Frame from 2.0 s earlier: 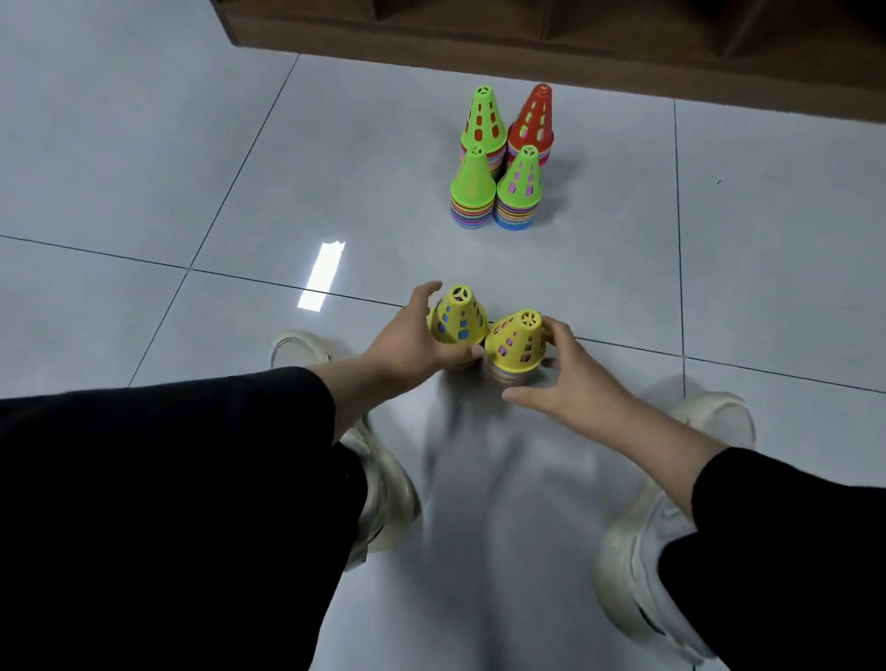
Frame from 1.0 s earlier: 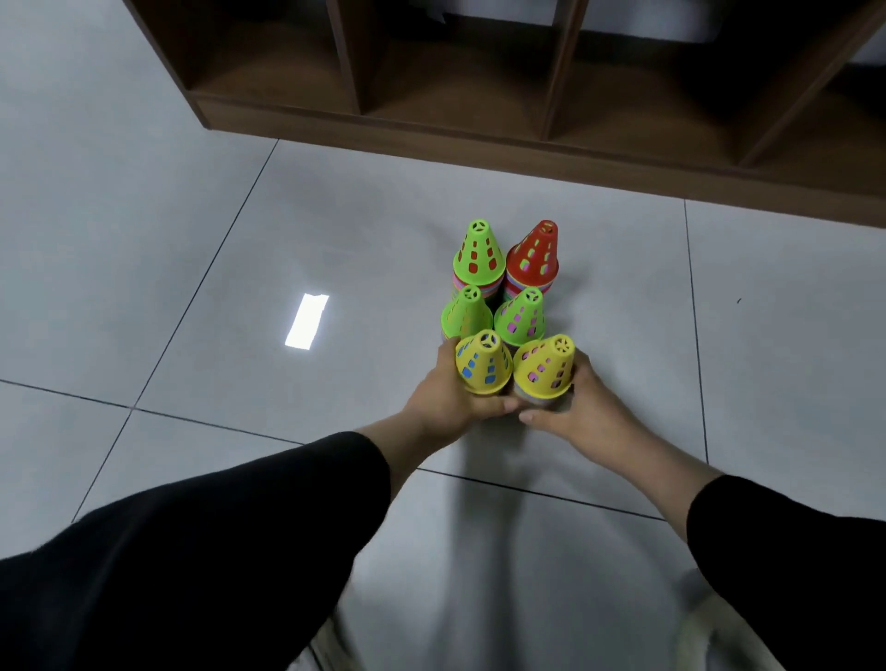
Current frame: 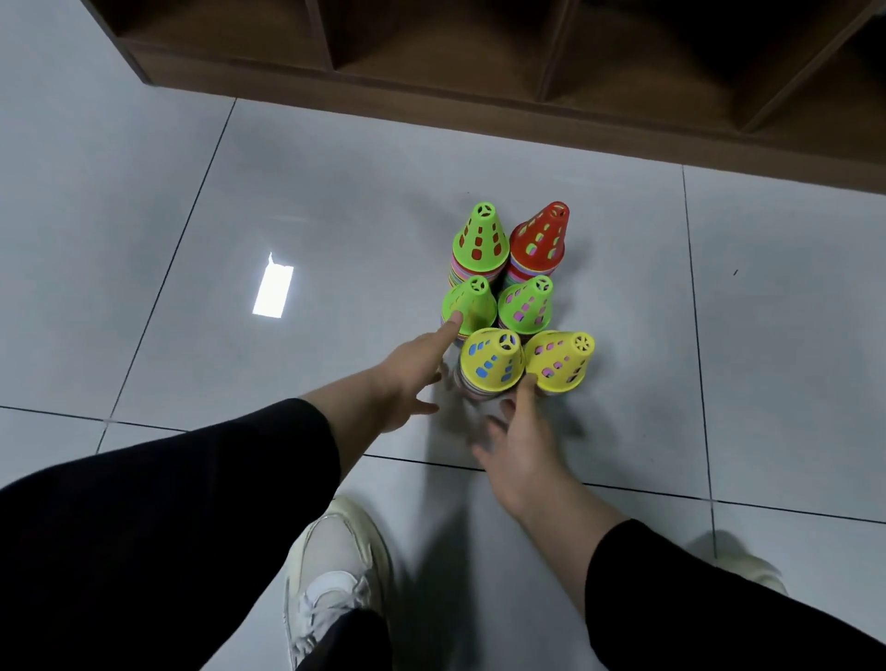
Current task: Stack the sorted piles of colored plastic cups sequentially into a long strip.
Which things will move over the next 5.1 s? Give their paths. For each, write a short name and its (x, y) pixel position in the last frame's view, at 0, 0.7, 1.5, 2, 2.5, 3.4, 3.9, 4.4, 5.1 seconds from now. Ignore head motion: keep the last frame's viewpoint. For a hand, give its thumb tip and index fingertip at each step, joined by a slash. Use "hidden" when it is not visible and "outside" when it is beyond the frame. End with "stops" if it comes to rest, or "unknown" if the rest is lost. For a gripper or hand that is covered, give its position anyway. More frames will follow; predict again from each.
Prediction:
cone cup pile, yellow top with blue holes: (490, 364) (458, 363) (426, 318) (611, 302) (586, 341) (582, 354) (586, 347) (695, 286) (701, 281)
cone cup pile, yellow top with pink holes: (556, 361) (556, 361) (556, 361) (556, 361) (556, 361) (556, 361) (595, 340) (624, 324) (602, 334)
left hand: (464, 312)/(455, 340) (433, 333)/(452, 350) (397, 278)/(434, 303) (584, 240)/(611, 307) (558, 306)/(566, 344) (492, 306)/(471, 268) (539, 336)/(544, 332) (624, 294)/(609, 297) (496, 332)/(465, 285)
right hand: (522, 370)/(496, 372) (485, 359)/(463, 364) (460, 318)/(445, 320) (684, 292)/(619, 324) (634, 337)/(589, 350) (590, 288)/(581, 283) (536, 393)/(545, 360) (626, 344)/(618, 328) (497, 337)/(537, 298)

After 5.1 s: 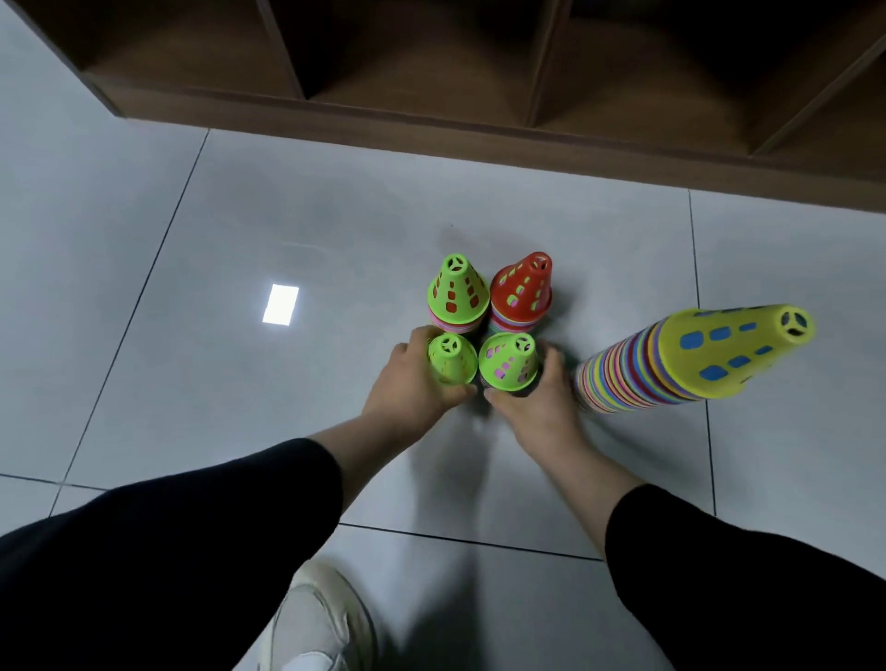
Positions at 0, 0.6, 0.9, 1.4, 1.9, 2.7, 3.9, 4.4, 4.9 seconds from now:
cone cup pile, green top with yellow holes: (451, 360) (451, 367) (447, 373) (425, 366) (389, 358) (671, 159) (818, 280) (783, 317) (783, 317)
cone cup pile, green top with pink holes: (508, 361) (504, 369) (503, 374) (502, 370) (496, 354) outside (706, 372) (701, 349) (701, 349)
left hand: (475, 391)/(443, 336) (474, 395)/(443, 349) (468, 403)/(440, 349) (454, 397)/(428, 351) (424, 388)/(417, 357) (839, 226)/(719, 143) outside/(850, 251) (539, 278)/(524, 283) (449, 340)/(396, 291)
right hand: (478, 394)/(525, 346) (477, 391)/(518, 354) (470, 395)/(515, 352) (468, 397)/(506, 352) (455, 384)/(496, 337) outside (772, 412)/(823, 273) outside (510, 345)/(571, 311)

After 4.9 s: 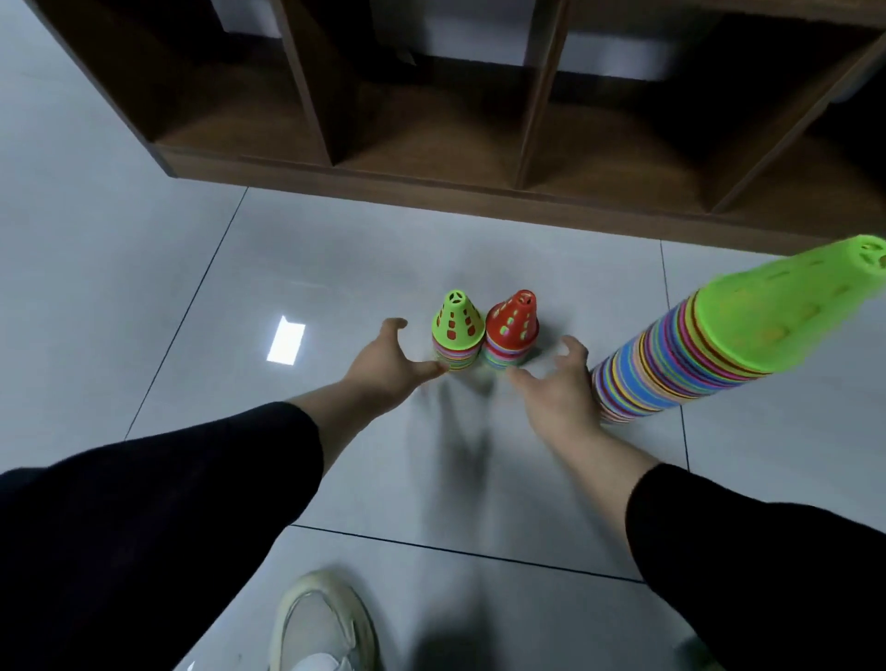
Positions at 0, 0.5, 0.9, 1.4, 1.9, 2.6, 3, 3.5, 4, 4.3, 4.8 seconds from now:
cone cup pile, green top with red holes: (457, 331) (458, 325) (457, 330) (433, 335) (435, 341) (422, 358) stops
cone cup pile, red top: (511, 329) (514, 328) (510, 329) (501, 337) (504, 329) (512, 283) (426, 309) (434, 310) (433, 312) stops
single green cone cup: hidden hidden hidden hidden (454, 341) (454, 341) (454, 341) (454, 341) (471, 332) (392, 217) (409, 275)
left hand: (449, 362)/(405, 322) (484, 359)/(454, 309) (474, 356)/(452, 313) (454, 363)/(429, 318) (463, 377)/(425, 315) (388, 302)/(392, 287) (421, 308)/(410, 262) (449, 319)/(443, 278) (446, 328)/(438, 283) (419, 315)/(412, 278) (386, 363)/(399, 362)
right hand: (502, 369)/(555, 342) (476, 355)/(526, 324) (472, 349)/(521, 324) (466, 360)/(511, 339) (469, 353)/(512, 326) (468, 319)/(523, 284) (405, 347)/(443, 297) (473, 367)/(508, 329) (475, 353)/(496, 337) (478, 248)/(512, 228) (450, 308)/(471, 284)

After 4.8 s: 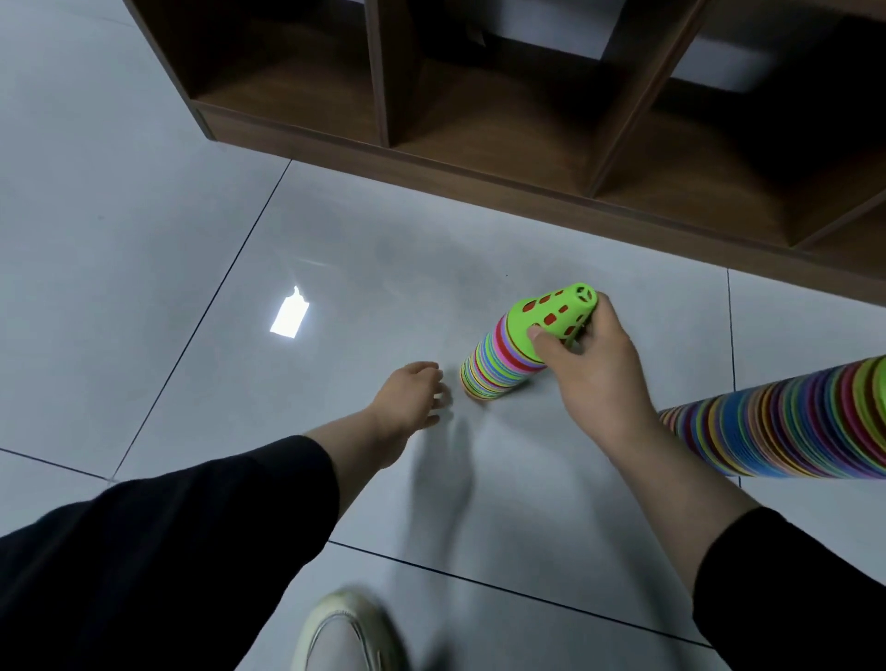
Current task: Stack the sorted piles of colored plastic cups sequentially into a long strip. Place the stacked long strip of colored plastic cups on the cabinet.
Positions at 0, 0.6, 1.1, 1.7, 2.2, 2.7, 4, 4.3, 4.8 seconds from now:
cone cup pile, yellow top with blue holes: (696, 436) (696, 436) (696, 436) (696, 436) (696, 436) (696, 436) (743, 436) (732, 432) (711, 325)
cone cup pile, yellow top with pink holes: (641, 447) (641, 447) (641, 447) (641, 447) (641, 447) (641, 447) (654, 440) (637, 438) (577, 335)
cone cup pile, green top with yellow holes: (844, 419) (844, 419) (844, 419) (844, 419) (844, 419) (844, 419) outside outside outside
cone cup pile, green top with pink holes: (759, 430) (759, 430) (759, 430) (759, 430) (759, 430) (759, 430) (853, 433) (839, 427) (858, 321)
cone cup pile, green top with red holes: (483, 376) (486, 356) (731, 165) hidden outside outside outside outside outside
cone cup pile, red top: (511, 347) (526, 336) outside hidden outside outside outside outside outside
single green cone cup: (551, 317) (592, 311) hidden hidden hidden hidden hidden hidden hidden
left hand: (437, 377)/(451, 377) (460, 347)/(478, 361) (569, 140)/(599, 205) outside outside (824, 436)/(776, 416) (687, 433)/(653, 445) (661, 448)/(648, 445) (608, 341)/(598, 334)
right hand: (530, 332)/(554, 307) (551, 324)/(571, 304) unknown

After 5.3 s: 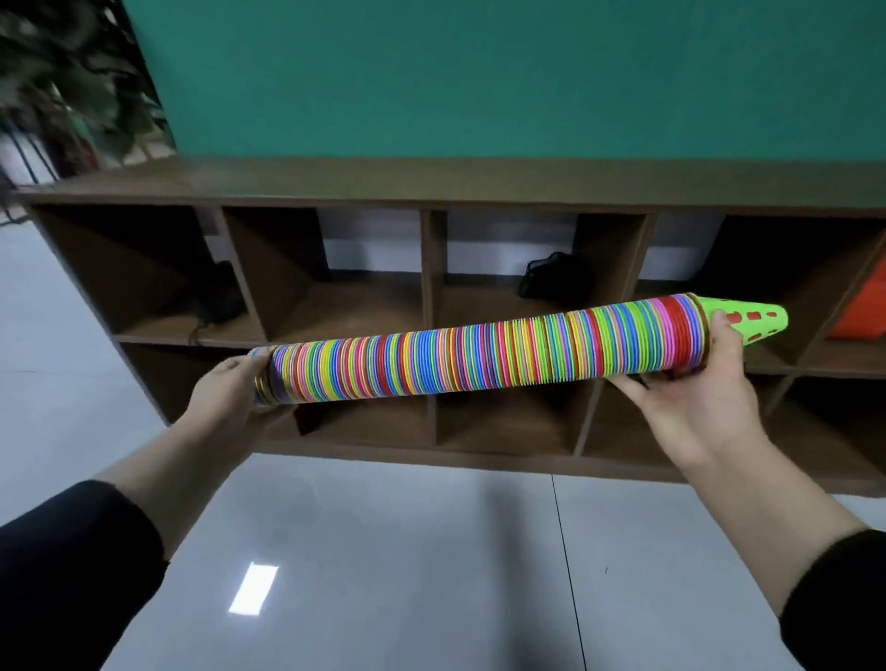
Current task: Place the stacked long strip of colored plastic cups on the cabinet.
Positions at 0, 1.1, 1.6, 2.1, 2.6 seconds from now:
cone cup pile, yellow top with blue holes: (377, 367) (343, 101) (368, 144) (388, 138) (392, 135)
cone cup pile, yellow top with pink holes: (298, 375) (262, 87) (315, 133) (345, 132) (350, 129)
cone cup pile, green top with yellow holes: (505, 353) (449, 50) (444, 122) stops
cone cup pile, green top with pink holes: (442, 360) (405, 98) (412, 141) (423, 137) (426, 135)
cone cup pile, green top with red holes: (577, 344) (529, 90) (500, 135) (492, 138) (492, 137)
cone cup pile, red top: (662, 333) (610, 52) (548, 117) (523, 127) (524, 127)
single green cone cup: (743, 321) (695, 37) (598, 101) (560, 122) (555, 120)
left hand: (265, 352)/(271, 354) (230, 64)/(235, 84) unknown
right hand: (709, 311)/(689, 328) (665, 42)/(651, 77) (569, 91)/(574, 116) (548, 130)/(568, 142) (551, 130)/(560, 146)

